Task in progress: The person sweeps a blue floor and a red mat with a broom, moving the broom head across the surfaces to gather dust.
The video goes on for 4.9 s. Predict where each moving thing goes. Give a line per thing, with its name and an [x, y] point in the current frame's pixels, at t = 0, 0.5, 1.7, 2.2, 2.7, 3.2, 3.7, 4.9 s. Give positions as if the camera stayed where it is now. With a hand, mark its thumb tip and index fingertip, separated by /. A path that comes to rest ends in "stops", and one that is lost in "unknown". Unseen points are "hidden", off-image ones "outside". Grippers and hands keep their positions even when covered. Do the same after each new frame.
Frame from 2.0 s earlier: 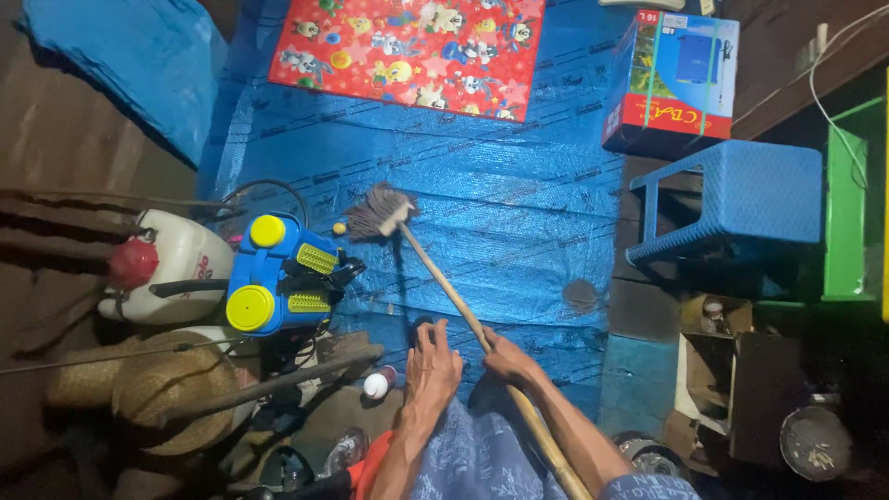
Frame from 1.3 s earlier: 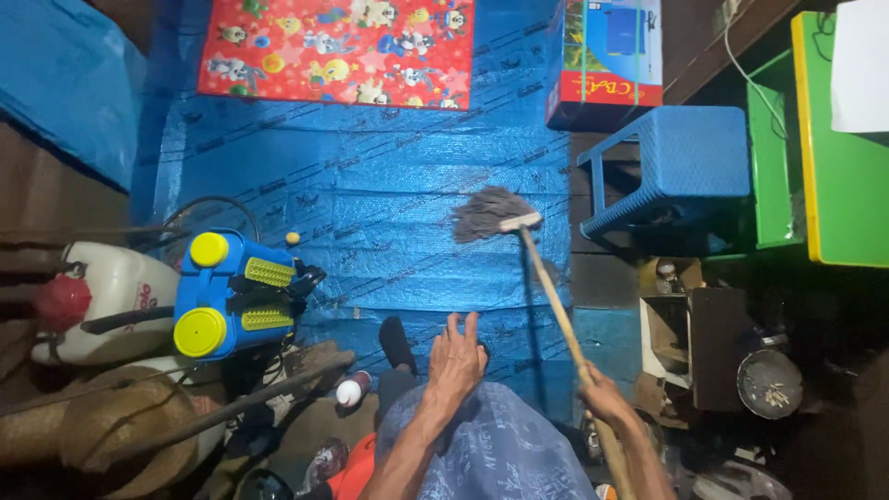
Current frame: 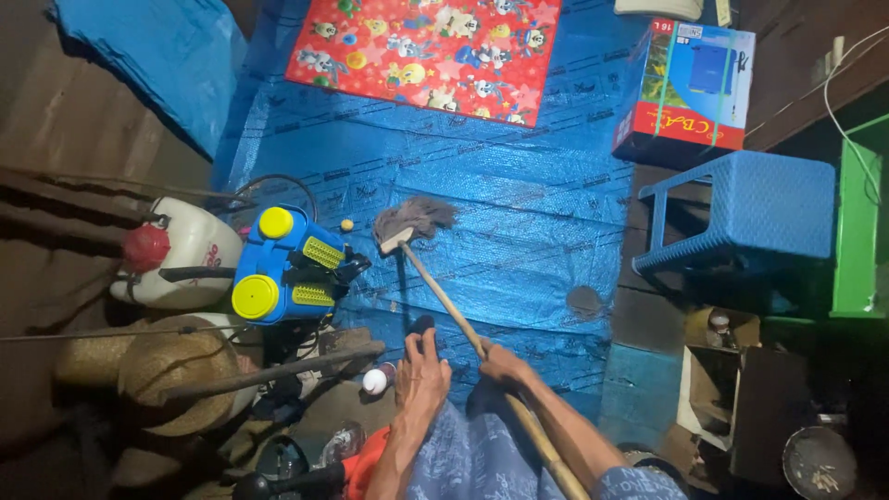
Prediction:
wooden-handled mop with grey string head: [442, 296] [524, 305] [509, 304] [438, 297] [525, 310] [621, 352] [555, 330] [594, 325]
left hand: [443, 363]/[430, 330] [514, 351]/[511, 315] [476, 359]/[471, 327] [441, 359]/[425, 325] [491, 351]/[487, 315] [510, 357]/[508, 320] stops
right hand: [482, 364]/[475, 339] [553, 394]/[557, 363] [539, 388]/[532, 366] [480, 363]/[472, 345] [562, 403]/[555, 374] [636, 464]/[641, 431] [570, 425]/[573, 396] [608, 416]/[611, 384]

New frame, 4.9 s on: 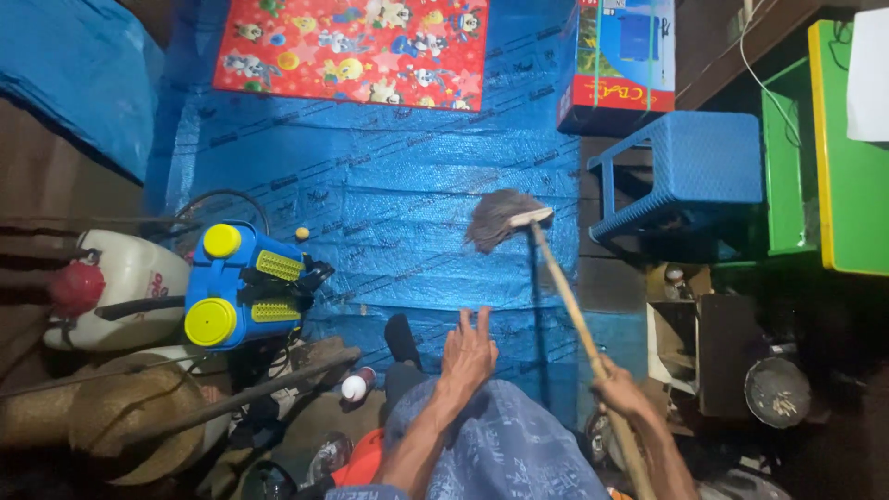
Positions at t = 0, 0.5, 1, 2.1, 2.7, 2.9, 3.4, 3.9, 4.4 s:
wooden-handled mop with grey string head: [568, 297] [600, 232] [564, 259] [454, 185] [300, 132] [275, 112] [386, 150] [478, 167] [539, 190]
left hand: [490, 343]/[484, 305] [482, 340]/[473, 303] [483, 337]/[474, 301] [386, 261]/[376, 219] [302, 230]/[280, 192] [298, 227]/[277, 190] [334, 224]/[317, 185] [416, 220]/[416, 179] [550, 270]/[563, 252]
right hand: [592, 383]/[591, 352] [616, 338]/[625, 302] [591, 334]/[585, 320] [476, 249]/[477, 244] [340, 195]/[347, 175] [322, 179]/[323, 161] [412, 207]/[415, 194] [495, 232]/[501, 220] [557, 278]/[550, 291]

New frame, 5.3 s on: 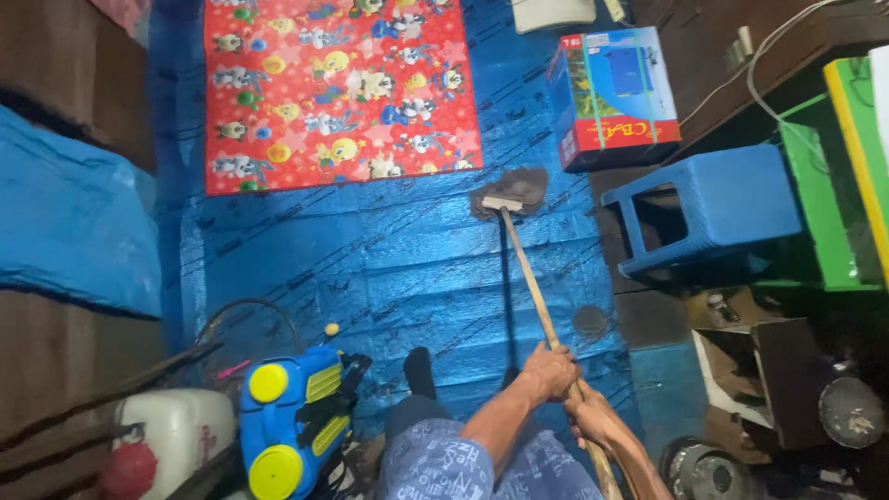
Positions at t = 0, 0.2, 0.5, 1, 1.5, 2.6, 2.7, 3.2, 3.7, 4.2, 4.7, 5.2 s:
wooden-handled mop with grey string head: [532, 285] [483, 281] [401, 278] [361, 282] [469, 285] [546, 297] [526, 297] [402, 283] [317, 310] [389, 312] [418, 321] [366, 322]
left hand: [565, 391]/[569, 381] [520, 381]/[525, 367] [450, 363]/[452, 349] [405, 357]/[398, 318] [480, 369]/[477, 328] [588, 395]/[607, 377] [561, 393]/[570, 380] [448, 367]/[448, 347] [376, 364]/[378, 352] [470, 379]/[466, 363] [520, 402]/[518, 386] [464, 390]/[464, 384]
right hand: [568, 407]/[562, 388] [519, 391]/[517, 367] [443, 376]/[441, 355] [414, 369]/[408, 328] [509, 381]/[511, 341] [580, 412]/[575, 392] [560, 411]/[556, 383] [443, 378]/[438, 350] [374, 386]/[361, 354] [475, 399]/[460, 363] [545, 424]/[524, 379] [458, 424]/[441, 374]

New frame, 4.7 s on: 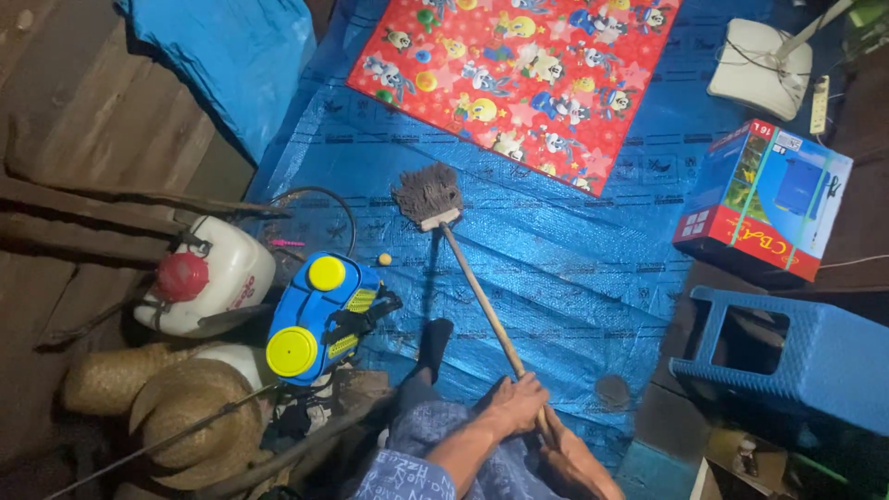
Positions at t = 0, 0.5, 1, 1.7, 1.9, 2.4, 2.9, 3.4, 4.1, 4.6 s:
wooden-handled mop with grey string head: [481, 294] [440, 269] [380, 217] [390, 214] [430, 221] [521, 261] [517, 269] [468, 209] [348, 177] [402, 187]
left hand: [533, 420]/[539, 406] [490, 379]/[493, 374] [421, 294]/[425, 292] [434, 288]/[439, 276] [470, 306]/[475, 293] [553, 383]/[561, 371] [541, 391]/[537, 392] [483, 323]/[482, 321] [390, 250]/[391, 251] [441, 278]/[442, 274]
right hand: [546, 453]/[548, 403] [482, 408]/[487, 355] [422, 319]/[420, 290] [437, 309]/[432, 279] [471, 332]/[474, 305] [554, 418]/[567, 384] [543, 434]/[556, 395] [481, 341]/[489, 306] [392, 276]/[390, 253] [438, 293]/[446, 264]

